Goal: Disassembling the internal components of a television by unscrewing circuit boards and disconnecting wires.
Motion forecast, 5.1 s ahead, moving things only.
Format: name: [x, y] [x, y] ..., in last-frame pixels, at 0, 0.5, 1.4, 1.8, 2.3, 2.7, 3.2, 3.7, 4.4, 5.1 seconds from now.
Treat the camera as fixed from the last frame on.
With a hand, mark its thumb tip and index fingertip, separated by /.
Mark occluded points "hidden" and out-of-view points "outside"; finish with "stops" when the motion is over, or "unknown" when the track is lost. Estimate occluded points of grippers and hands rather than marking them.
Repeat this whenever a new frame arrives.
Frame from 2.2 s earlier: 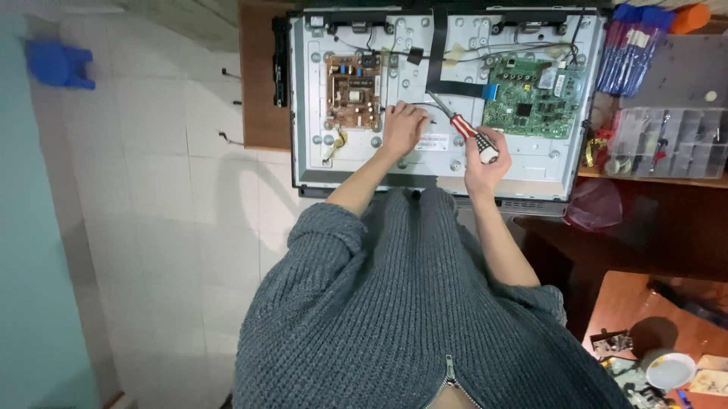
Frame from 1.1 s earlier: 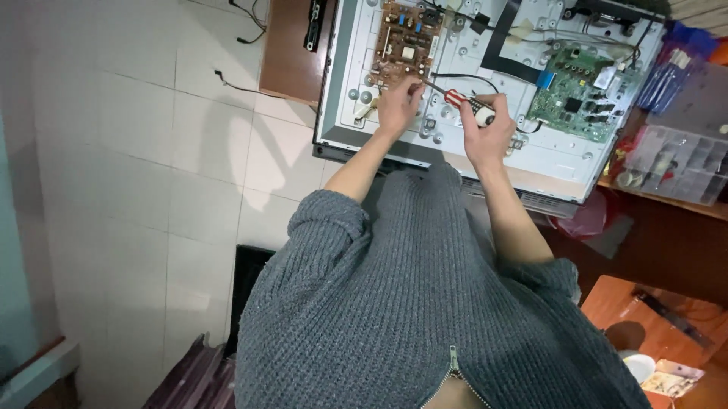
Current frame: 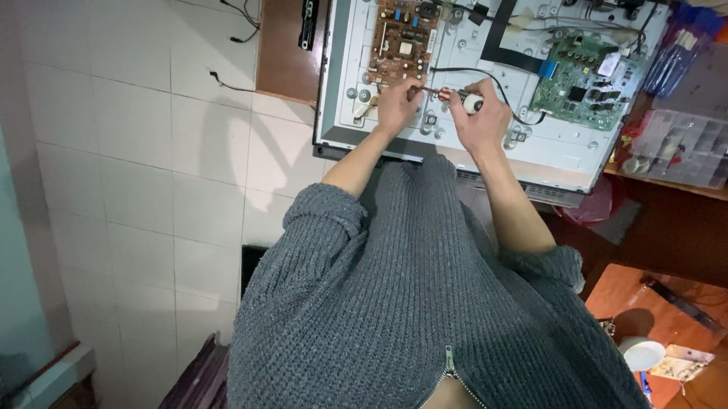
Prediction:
screwdriver with stars-and-stripes handle: [450, 97] [458, 94] [454, 94] [451, 88] [440, 82] [437, 87] hidden hidden hidden hidden
right hand: [451, 91]/[467, 89] [461, 89]/[475, 86] [456, 88]/[471, 85] [432, 83]/[465, 82] [434, 89]/[452, 81] [431, 86]/[449, 86] [422, 91]/[423, 88] [424, 105]/[427, 79] [414, 95]/[433, 84] [432, 96]/[437, 73]

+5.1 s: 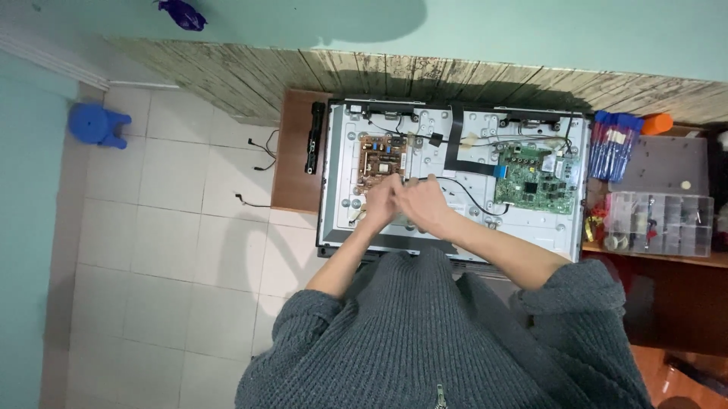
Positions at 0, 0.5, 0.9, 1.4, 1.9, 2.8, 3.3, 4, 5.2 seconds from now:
left hand: [401, 196]/[402, 192] [400, 199]/[403, 188] [396, 202]/[399, 191] [402, 200]/[405, 190] [401, 198]/[401, 195] [398, 205]/[394, 205] [403, 197]/[400, 193] [396, 203]/[398, 195] [404, 210]/[406, 190]
right hand: [398, 200]/[399, 184] [393, 192]/[401, 180] [386, 203]/[394, 186] [398, 192]/[405, 184] [398, 195]/[403, 188] [393, 208]/[392, 195] [405, 195]/[401, 188] [379, 201]/[387, 190] [390, 209]/[391, 199]

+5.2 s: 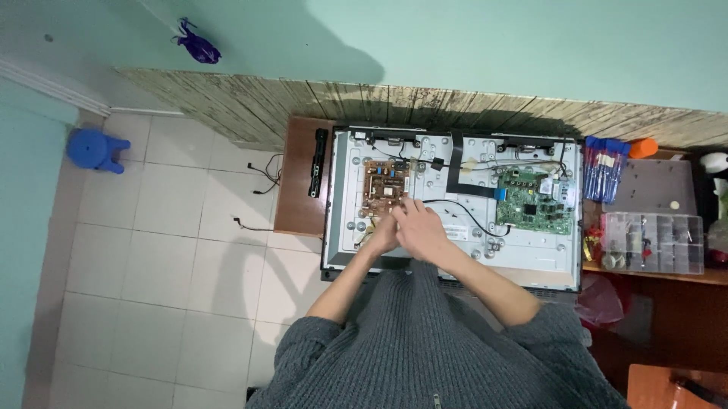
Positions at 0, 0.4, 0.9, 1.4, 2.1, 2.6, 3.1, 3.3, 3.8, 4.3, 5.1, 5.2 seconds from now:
left hand: [411, 231]/[413, 211] [407, 222]/[410, 213] [409, 216]/[410, 209] [403, 225]/[404, 211] [406, 221]/[406, 212] [403, 217]/[405, 213] [404, 221]/[410, 214] [411, 222]/[413, 208] [405, 217]/[408, 212] [407, 218]/[413, 211] [408, 222]/[410, 210] [407, 224]/[408, 211]
right hand: [399, 230]/[400, 220] [398, 226]/[400, 218] [404, 211]/[414, 206] [396, 218]/[402, 212] [395, 223]/[409, 214] [402, 218]/[402, 208] [403, 224]/[404, 212] [398, 217]/[415, 208] [408, 219]/[409, 209] [400, 217]/[406, 208] [400, 227]/[394, 215] [399, 228]/[394, 214]

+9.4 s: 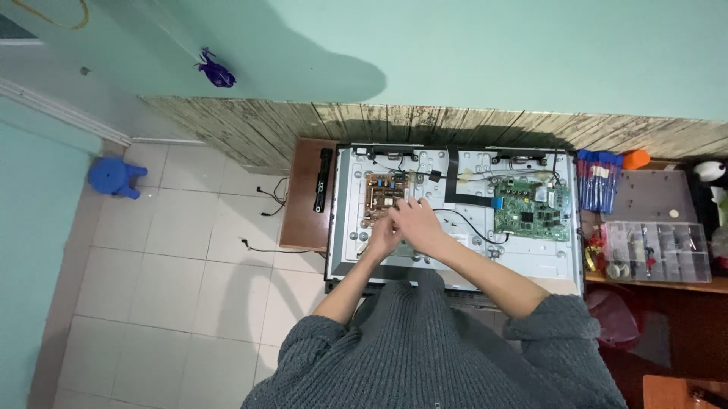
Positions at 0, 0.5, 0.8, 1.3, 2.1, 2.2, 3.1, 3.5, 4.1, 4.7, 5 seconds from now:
left hand: [404, 220]/[405, 221] [404, 224]/[404, 218] [403, 226]/[407, 211] [404, 224]/[408, 210] [403, 230]/[403, 215] [404, 226]/[406, 217] [410, 225]/[413, 207] [407, 228]/[407, 208] [408, 223]/[416, 213] [404, 229]/[403, 211] [403, 218]/[409, 200]
right hand: [401, 223]/[394, 216] [398, 231]/[387, 220] [395, 222]/[394, 216] [399, 226]/[398, 216] [394, 232]/[392, 214] [392, 231]/[395, 215] [405, 222]/[408, 216] [398, 221]/[398, 203] [400, 216]/[404, 213] [390, 228]/[400, 209] [400, 214]/[401, 199]

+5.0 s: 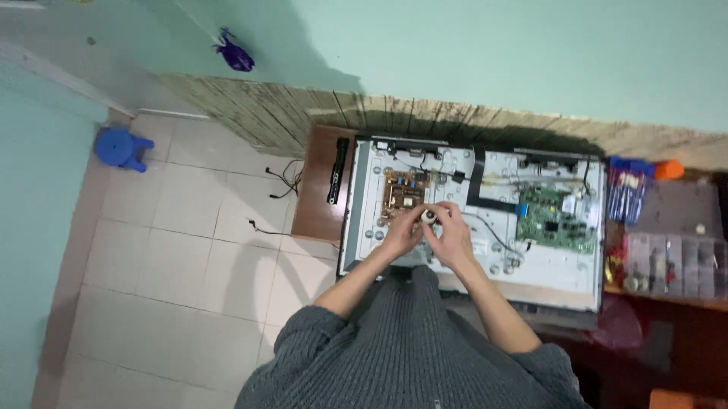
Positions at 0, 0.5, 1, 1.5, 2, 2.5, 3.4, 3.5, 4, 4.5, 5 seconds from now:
left hand: [424, 225]/[433, 207] [435, 234]/[437, 220] [430, 228]/[437, 215] [428, 225]/[429, 212] [424, 241]/[423, 231] [412, 246]/[419, 228] [410, 241]/[421, 230] [409, 240]/[421, 229] [406, 239]/[418, 230] [407, 244]/[420, 229] [408, 245]/[420, 227]
right hand: [424, 223]/[425, 207] [427, 225]/[437, 218] [431, 220]/[436, 212] [423, 224]/[437, 211] [423, 225]/[430, 217] [427, 224]/[435, 218] [423, 222]/[424, 208] [425, 219]/[426, 210] [423, 228]/[427, 227] [423, 232]/[421, 222] [423, 226]/[426, 216]

